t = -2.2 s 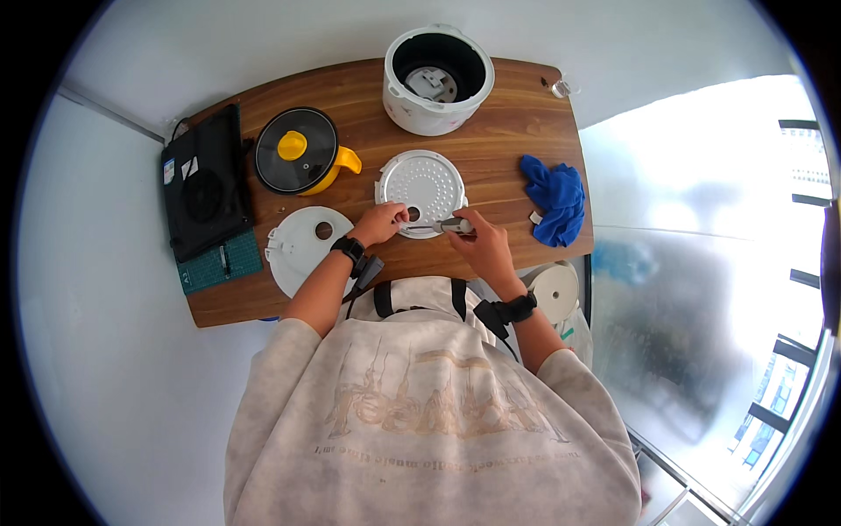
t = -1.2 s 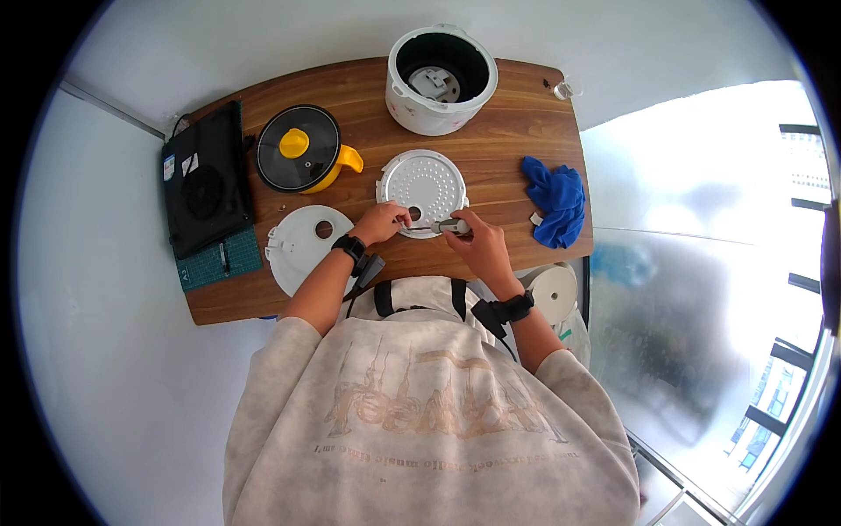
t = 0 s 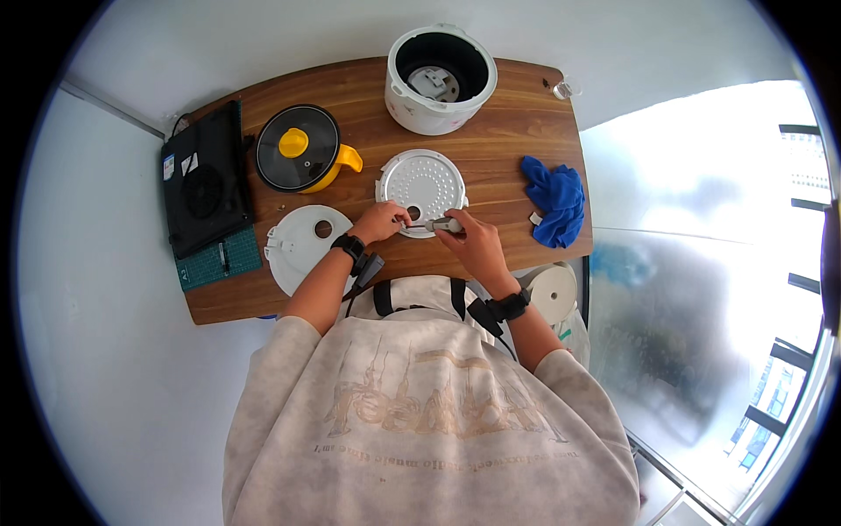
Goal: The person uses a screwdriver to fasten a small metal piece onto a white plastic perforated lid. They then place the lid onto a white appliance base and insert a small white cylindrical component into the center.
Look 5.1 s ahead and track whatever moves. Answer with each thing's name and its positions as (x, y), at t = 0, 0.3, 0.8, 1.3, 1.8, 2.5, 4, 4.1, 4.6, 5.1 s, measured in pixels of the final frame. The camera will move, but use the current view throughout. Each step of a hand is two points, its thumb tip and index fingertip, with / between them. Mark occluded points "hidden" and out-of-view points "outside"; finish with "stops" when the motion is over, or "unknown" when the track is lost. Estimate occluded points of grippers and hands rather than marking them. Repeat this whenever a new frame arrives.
right hand: (439, 233)/(446, 215) (440, 234)/(447, 216) (433, 246)/(436, 224) (440, 236)/(443, 216) (443, 239)/(449, 219) (437, 223)/(435, 215) (410, 226)/(413, 225) (412, 227)/(414, 225) (412, 233)/(413, 229) (412, 235)/(411, 232)

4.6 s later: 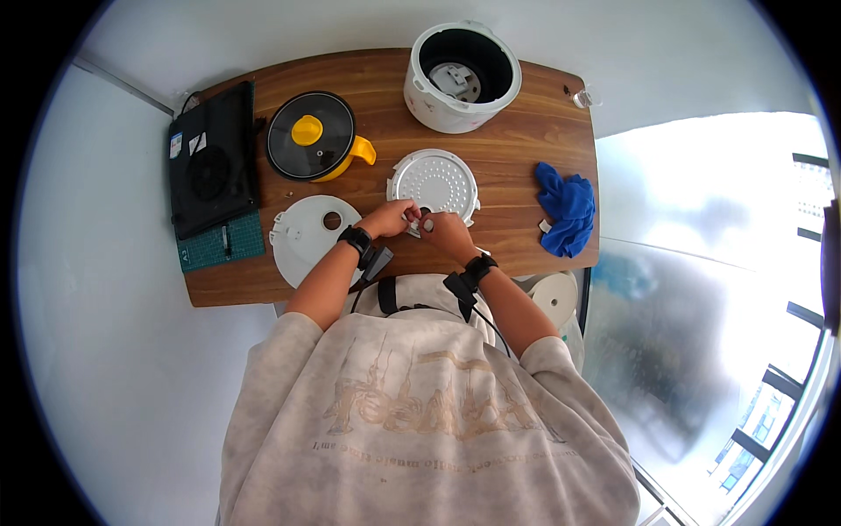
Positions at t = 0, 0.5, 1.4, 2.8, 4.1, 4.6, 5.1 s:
grey and white screwdriver: (438, 229) (436, 230) (437, 229) (438, 240) (439, 213) (449, 207) (448, 207)
left hand: (405, 225)/(418, 218) (406, 224)/(418, 216) (406, 225)/(419, 217) (412, 233)/(420, 222) (425, 226)/(428, 213) (431, 222)/(431, 214) (430, 220)/(427, 215)
right hand: (421, 230)/(422, 226) (420, 231)/(420, 228) (423, 230)/(420, 229) (425, 242)/(427, 234) (437, 223)/(438, 215) stops

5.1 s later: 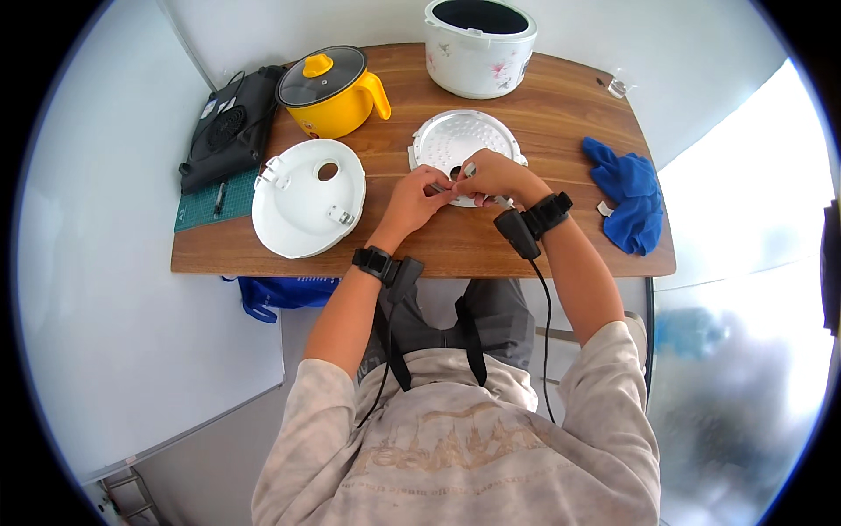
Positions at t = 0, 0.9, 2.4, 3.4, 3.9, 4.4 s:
grey and white screwdriver: (476, 175) (511, 134) (490, 141) (478, 145) stops
right hand: (458, 191)/(466, 193) (501, 101)/(516, 123) (486, 135)/(499, 122) (473, 141)/(485, 125) (466, 149)/(470, 121) (479, 144)/(464, 105)

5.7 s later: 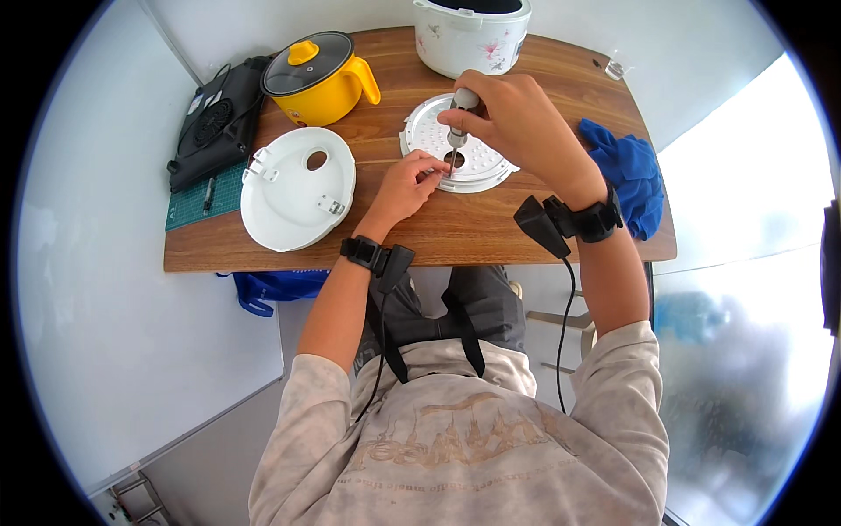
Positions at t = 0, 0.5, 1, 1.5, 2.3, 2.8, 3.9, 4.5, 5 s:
right hand: (444, 116)/(467, 100) (436, 117)/(477, 107) (438, 106)/(488, 127) (439, 123)/(445, 103) (438, 110)/(489, 118) (448, 118)/(456, 92) (467, 111)/(488, 98) (442, 116)/(487, 108) (433, 112)/(472, 106)

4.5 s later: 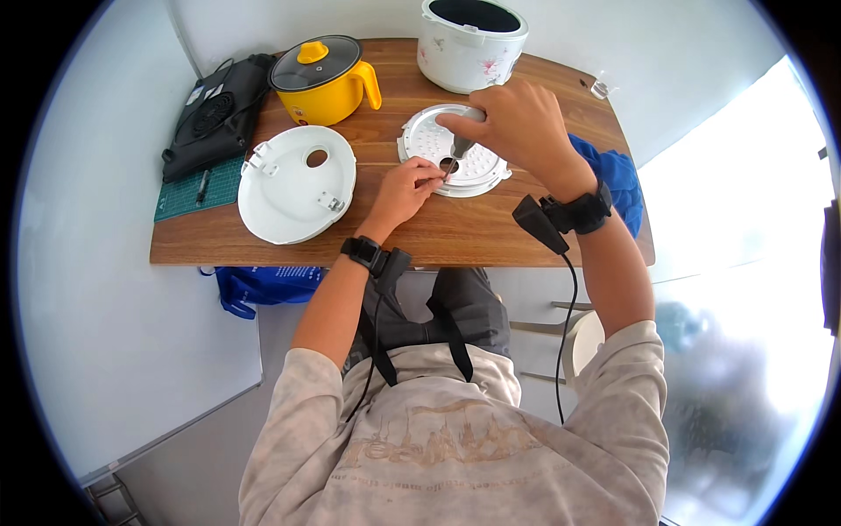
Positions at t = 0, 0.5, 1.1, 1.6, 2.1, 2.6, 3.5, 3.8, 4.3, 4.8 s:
right hand: (446, 123)/(486, 118) (438, 118)/(473, 116) (462, 108)/(457, 90) (460, 114)/(462, 102) (457, 103)/(485, 108) (460, 121)/(461, 100) (475, 110)/(500, 114) (473, 114)/(476, 107) (479, 123)/(466, 106) (458, 116)/(490, 110)

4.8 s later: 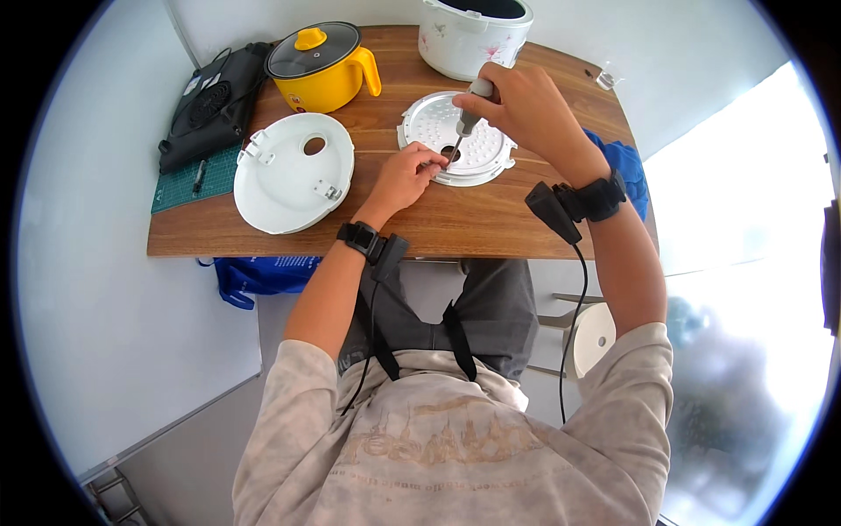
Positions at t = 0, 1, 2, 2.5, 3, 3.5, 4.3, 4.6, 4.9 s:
grey and white screwdriver: (470, 114) (472, 120) (478, 121) (488, 122) (521, 126) (523, 140) (516, 162) stops
right hand: (457, 102)/(491, 97) (472, 119)/(472, 93) (463, 117)/(480, 100) (484, 119)/(498, 107) (521, 121)/(534, 115) (532, 142)/(543, 134) (525, 169)/(534, 153) stops

